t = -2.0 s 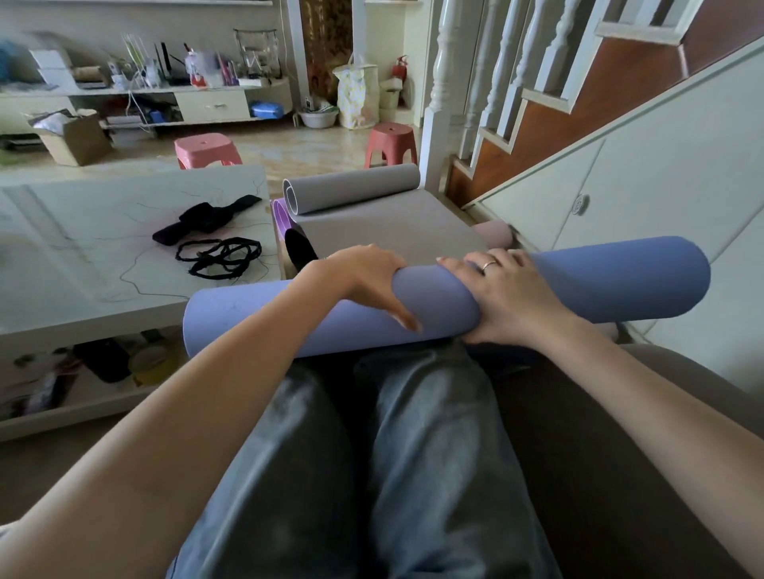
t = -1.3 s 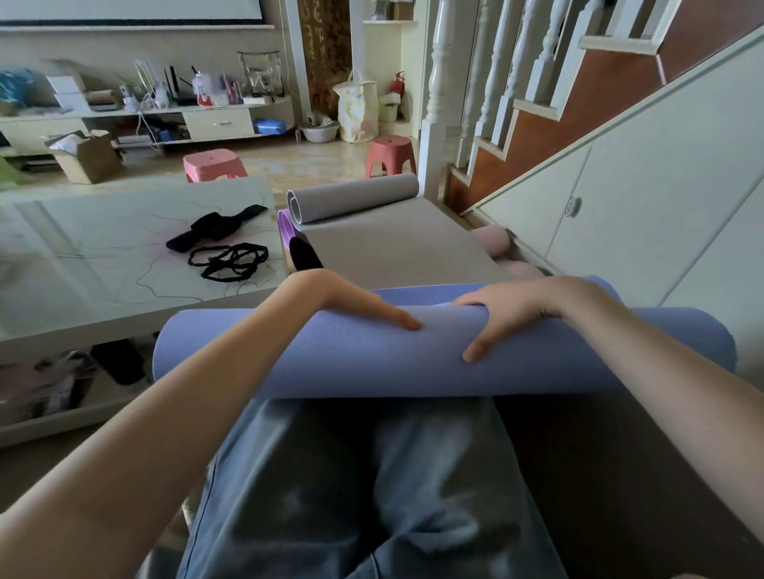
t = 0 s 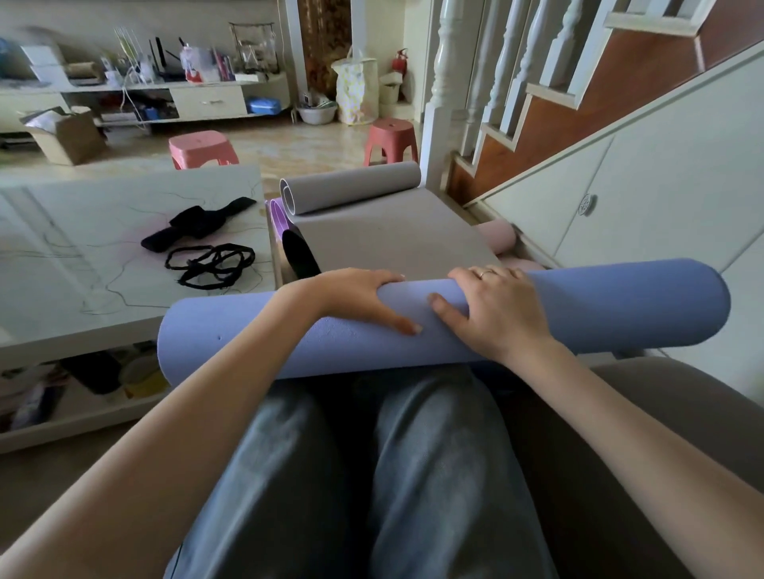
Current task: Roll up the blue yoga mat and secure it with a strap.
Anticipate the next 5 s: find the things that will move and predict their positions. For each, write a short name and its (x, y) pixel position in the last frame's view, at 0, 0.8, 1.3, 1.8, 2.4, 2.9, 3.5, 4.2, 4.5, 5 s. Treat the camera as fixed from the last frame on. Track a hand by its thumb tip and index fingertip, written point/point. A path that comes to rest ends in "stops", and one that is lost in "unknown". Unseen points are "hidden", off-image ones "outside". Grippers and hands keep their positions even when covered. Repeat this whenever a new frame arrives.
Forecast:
blue yoga mat: (444, 322) (445, 310) (462, 388) (438, 369) (418, 337) (397, 325) (385, 351) (381, 342) (389, 326) (401, 321)
left hand: (421, 335)/(409, 281) (379, 350)/(381, 283) (400, 403)/(395, 368) (389, 348)/(373, 367) (417, 334)/(403, 305) (389, 309)/(366, 312) (375, 334)/(363, 328) (375, 307)/(368, 284) (375, 276)/(380, 238) (383, 361)/(390, 266)
right hand: (432, 292)/(459, 287) (425, 345)/(414, 262) (470, 414)/(442, 331) (455, 357)/(428, 305) (426, 254)/(459, 279) (433, 356)/(405, 261) (362, 336)/(364, 302) (395, 253)/(400, 252) (406, 258)/(409, 257) (382, 363)/(399, 254)

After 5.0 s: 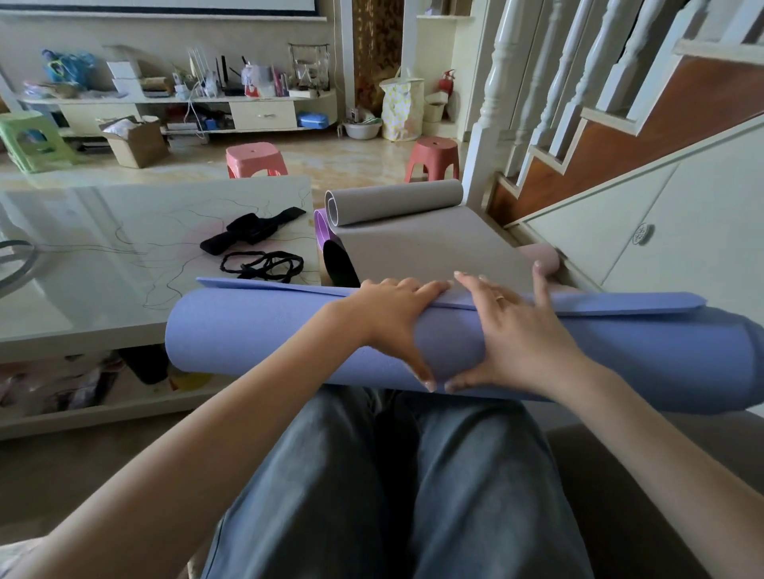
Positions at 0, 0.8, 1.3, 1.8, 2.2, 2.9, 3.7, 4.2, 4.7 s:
blue yoga mat: (456, 344) (446, 279) (460, 83) (319, 331) (323, 340) (324, 344) (318, 346) (328, 338) (326, 345)
left hand: (436, 384)/(445, 286) (450, 315)/(435, 219) (448, 198)/(388, 105) (267, 222)/(311, 238) (303, 203)/(294, 219) (278, 223)/(283, 206) (323, 338)/(279, 276) (271, 301)/(263, 309) (278, 319)/(272, 329)
right hand: (437, 386)/(458, 275) (674, 181)/(714, 250) outside (277, 282)/(356, 202) (291, 300)/(350, 222) (322, 231)/(304, 209) (304, 319)/(322, 218) (300, 285)/(336, 265) (283, 268)/(309, 230)

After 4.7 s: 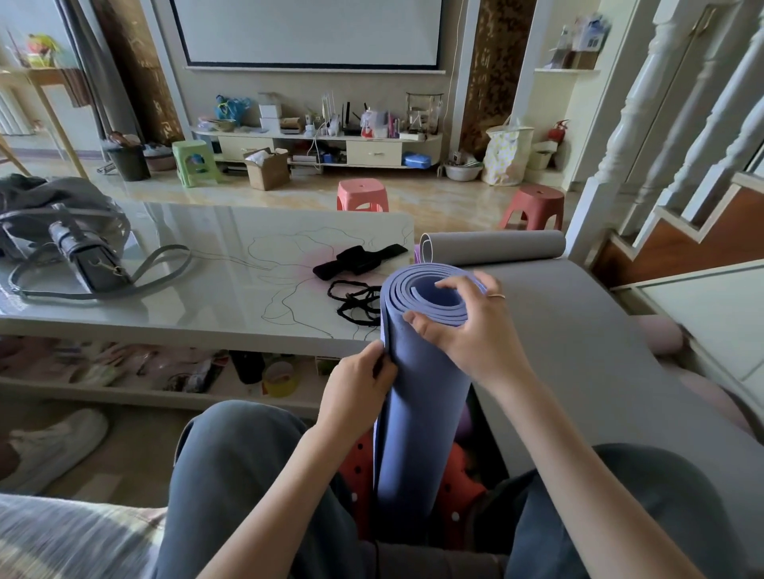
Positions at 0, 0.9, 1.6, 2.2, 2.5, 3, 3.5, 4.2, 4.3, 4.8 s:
blue yoga mat: (424, 394) (421, 385) (429, 364) stops
thin black elastic strap: (373, 301) (373, 301) (373, 301) (378, 247) (397, 249) (436, 287) (463, 299) (426, 306) (430, 328) (425, 357)
left hand: (388, 361)/(380, 369) (408, 286)/(420, 263) (345, 293)/(354, 287) (363, 287)/(349, 259) (384, 253)/(382, 256) (393, 349)/(388, 309) (441, 322)/(426, 315) (424, 318)/(393, 301) (406, 326)/(387, 326) (378, 364)/(364, 361)
right hand: (409, 317)/(434, 283) (424, 280)/(431, 252) (397, 275)/(390, 274) (394, 231)/(395, 232) (406, 233)/(398, 223) (499, 284)/(463, 276) (495, 307)/(513, 283) (452, 317)/(466, 302) (455, 337)/(465, 324) (476, 370)/(490, 369)

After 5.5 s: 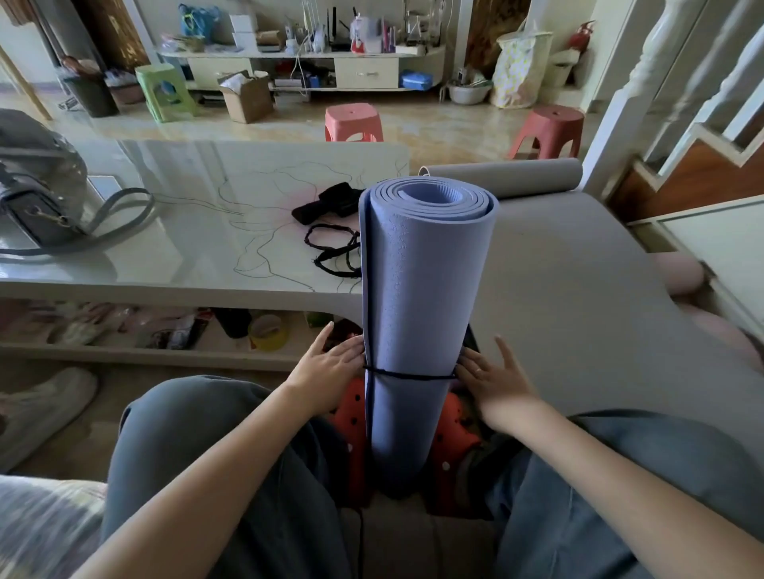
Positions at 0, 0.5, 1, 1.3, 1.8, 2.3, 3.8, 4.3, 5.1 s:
blue yoga mat: (418, 328) (418, 328) (418, 328) (418, 328) (418, 328) (418, 328) (418, 328) (436, 311) (437, 310)
thin black elastic strap: (411, 376) (415, 392) (412, 401) (412, 392) (418, 425) (410, 414) (419, 418) (416, 407) (431, 415)
left hand: (339, 370)/(375, 340) (354, 342)/(367, 341) (357, 340)/(360, 346) (359, 344)/(358, 346) (370, 372)/(378, 388) (359, 372)/(371, 391) (371, 349)/(378, 371) (370, 355)/(372, 370) (415, 406)/(395, 331)
right hand: (474, 389)/(447, 350) (480, 362)/(465, 371) (469, 345)/(476, 347) (461, 356)/(457, 363) (457, 381)/(456, 389) (463, 392)/(447, 403) (459, 384)/(445, 400) (458, 382)/(452, 399) (452, 350)/(439, 354)

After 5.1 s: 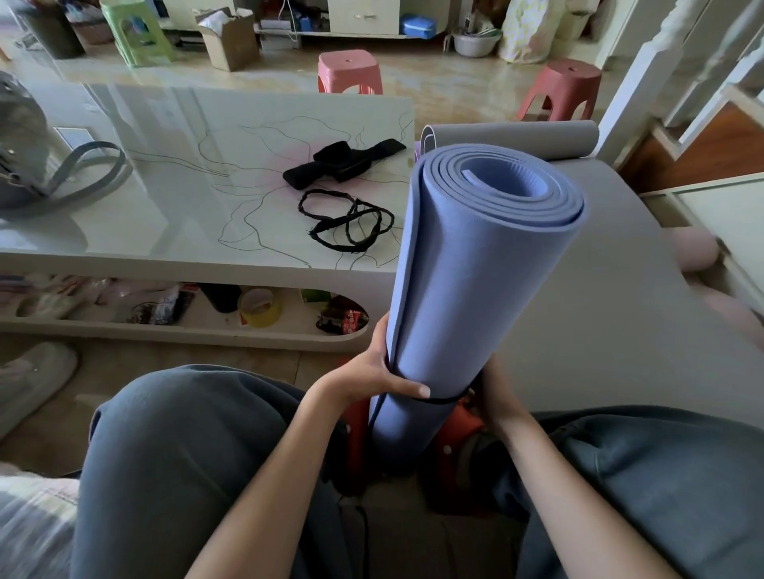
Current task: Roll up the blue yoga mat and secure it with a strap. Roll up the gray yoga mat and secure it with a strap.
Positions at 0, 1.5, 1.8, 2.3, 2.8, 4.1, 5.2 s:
blue yoga mat: (460, 298) (313, 165) (264, 155) (257, 181) (237, 174) stops
thin black elastic strap: (436, 400) (248, 109) stops
gray yoga mat: (615, 293) (615, 293) (615, 293) (615, 293) (615, 293) (631, 291) (640, 234)
left hand: (426, 400)/(402, 315) (303, 221)/(291, 232) (228, 153)/(229, 181) (247, 196)/(200, 156) (343, 229)/(365, 196) (533, 319)/(533, 318) (545, 278)/(545, 284)
right hand: (465, 337)/(450, 340) (313, 241)/(359, 189) (234, 219)/(270, 185) (244, 202)/(280, 195) (390, 197)/(384, 184) (571, 416)/(591, 349) (557, 254)/(564, 243)

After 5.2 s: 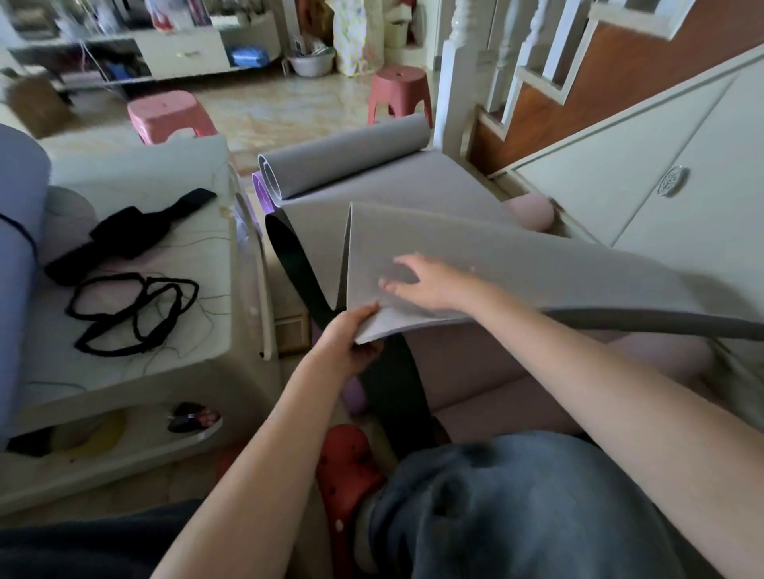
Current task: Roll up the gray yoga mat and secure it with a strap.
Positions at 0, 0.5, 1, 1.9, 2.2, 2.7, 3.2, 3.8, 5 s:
gray yoga mat: (442, 245) (407, 236) (409, 265) (379, 290) (373, 297) (400, 312) (390, 323) (394, 320) (402, 334)
left hand: (382, 309)/(383, 316) (236, 312)/(245, 322) unknown
right hand: (380, 282)/(394, 263) (483, 336)/(516, 339) (276, 466)/(358, 394) (527, 445)/(562, 460) (544, 456)/(572, 496) outside (495, 527)/outside (587, 502)/outside (569, 520)/(597, 572)

